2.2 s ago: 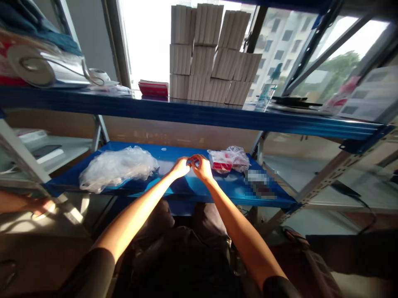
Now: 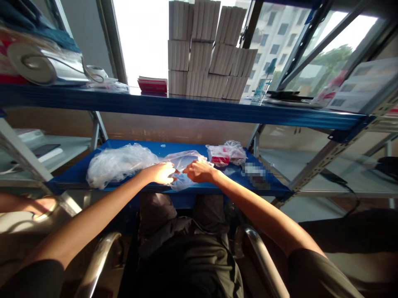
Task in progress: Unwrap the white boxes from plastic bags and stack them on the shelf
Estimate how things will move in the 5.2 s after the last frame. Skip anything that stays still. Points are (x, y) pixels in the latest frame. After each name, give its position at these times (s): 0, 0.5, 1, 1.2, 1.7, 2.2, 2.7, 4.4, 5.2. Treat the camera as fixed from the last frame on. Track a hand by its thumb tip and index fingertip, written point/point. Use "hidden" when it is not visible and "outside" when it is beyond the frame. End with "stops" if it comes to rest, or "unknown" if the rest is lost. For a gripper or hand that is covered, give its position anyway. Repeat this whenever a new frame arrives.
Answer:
red and white printed boxes: (153, 85) (153, 85) (153, 85) (153, 85) (153, 85) (153, 85) (155, 91) (158, 88) (176, 156)
clear plastic bag: (183, 166) (181, 170) (183, 171) (185, 170) (185, 169) (177, 174) stops
left hand: (176, 179)/(176, 177) (172, 181)/(175, 173) (170, 174)/(177, 170) (172, 174)/(179, 169) (177, 170)/(183, 165) (172, 112)/(181, 112) (149, 85)/(147, 70) unknown
right hand: (190, 173)/(185, 174) (190, 177)/(184, 173) (194, 180)/(191, 166) (193, 173)/(192, 165) (190, 170)/(189, 166) (174, 136)/(175, 145) (147, 75)/(147, 72) (179, 61)/(168, 63) (194, 144)/(193, 139)

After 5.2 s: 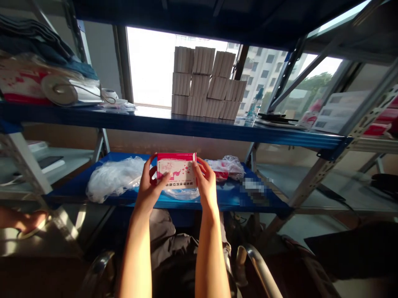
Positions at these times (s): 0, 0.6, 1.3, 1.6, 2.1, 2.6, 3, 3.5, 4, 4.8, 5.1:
red and white printed boxes: (177, 171) (179, 175) (183, 175) (184, 171) (184, 179) (184, 179) (183, 177) (194, 183) (190, 179) (183, 177) (186, 175)
clear plastic bag: (182, 192) (182, 192) (182, 192) (182, 192) (182, 192) (187, 189) (184, 163) (180, 187) (186, 192) stops
left hand: (171, 171)/(156, 154) (169, 172)/(159, 157) (175, 175)/(168, 160) (174, 170)/(168, 164) (179, 182)/(175, 178) unknown
right hand: (194, 160)/(193, 155) (200, 166)/(198, 154) (196, 177)/(198, 160) (193, 174)/(200, 163) (191, 183)/(195, 178) (191, 184)/(196, 179) (193, 186)/(202, 178) (203, 179)/(201, 175) (200, 181)/(209, 169) (200, 179)/(203, 176) (203, 174)/(200, 167)

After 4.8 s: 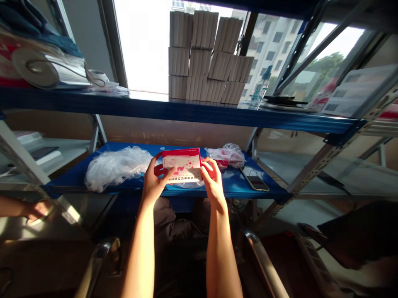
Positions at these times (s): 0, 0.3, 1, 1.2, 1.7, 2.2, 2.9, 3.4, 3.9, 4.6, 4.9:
red and white printed boxes: (182, 166) (185, 163) (187, 167) (186, 169) (187, 171) (189, 175) (186, 176) (184, 180) (187, 182) (182, 180) (181, 182)
clear plastic bag: (187, 184) (187, 184) (187, 184) (191, 171) (188, 171) hidden hidden (172, 181) (170, 188) (187, 183) (184, 184)
left hand: (176, 168)/(164, 153) (178, 164)/(169, 156) (184, 173)/(177, 164) (179, 171)/(177, 166) (171, 169)/(171, 167) (179, 165)/(182, 160) (175, 161)/(177, 160) (191, 175)/(194, 183) (187, 170)/(189, 175) (185, 176)/(185, 174) (181, 177)/(184, 173)
right hand: (200, 168)/(203, 164) (203, 162)/(200, 155) (192, 171)/(198, 165) (194, 171)/(197, 167) (204, 169)/(204, 167) (195, 166)/(197, 159) (196, 166)/(194, 163) (190, 173)/(185, 164) (185, 172)/(190, 175) (180, 178)/(183, 171) (184, 176)/(178, 171)

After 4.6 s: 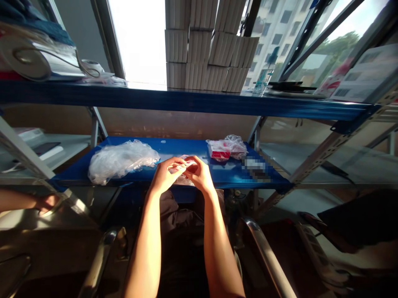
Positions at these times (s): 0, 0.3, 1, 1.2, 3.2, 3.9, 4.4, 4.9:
red and white printed boxes: (183, 172) (183, 173) (185, 174) (185, 173) (207, 161) (224, 149) (221, 149) (219, 148)
clear plastic bag: (183, 171) (183, 172) (185, 172) (185, 172) (204, 156) (223, 143) (220, 143) (218, 142)
left hand: (186, 168)/(186, 165) (182, 169)/(185, 165) (179, 165)/(182, 163) (177, 165)/(180, 165) (202, 159)/(199, 157) unknown
right hand: (182, 170)/(184, 163) (185, 168)/(179, 163) (187, 164)/(187, 164) (190, 162)/(190, 162) (203, 166)/(212, 157) (227, 148)/(227, 140) (222, 152)/(225, 143) (216, 148)/(216, 143)

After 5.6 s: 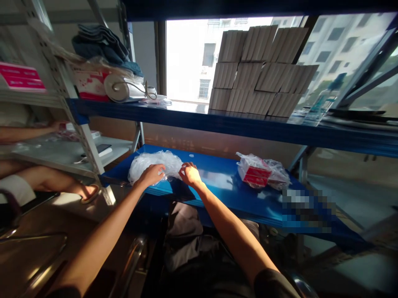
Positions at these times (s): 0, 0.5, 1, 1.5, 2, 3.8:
clear plastic bag: hidden (188, 157) (209, 177) (211, 176) (212, 178) (214, 188)
left hand: (163, 173)/(166, 170) (183, 164)/(186, 158) (197, 187)/(198, 181) (196, 186)/(205, 179) (205, 194)/(203, 196) unknown
right hand: (179, 172)/(179, 172) (204, 154)/(196, 153) (234, 172)/(226, 169) (219, 193)/(218, 192) (227, 179)/(218, 175) (224, 196)/(221, 196)

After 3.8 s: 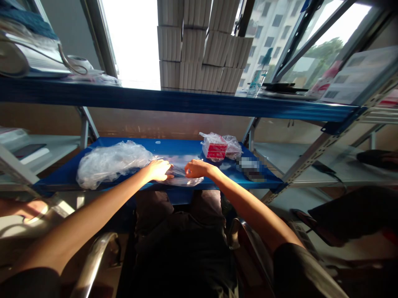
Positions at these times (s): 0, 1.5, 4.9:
bundle of white boxes: (170, 13) (170, 13) (158, 45)
right hand: (189, 175)/(187, 176) (183, 139)/(181, 143) (168, 116)/(219, 31)

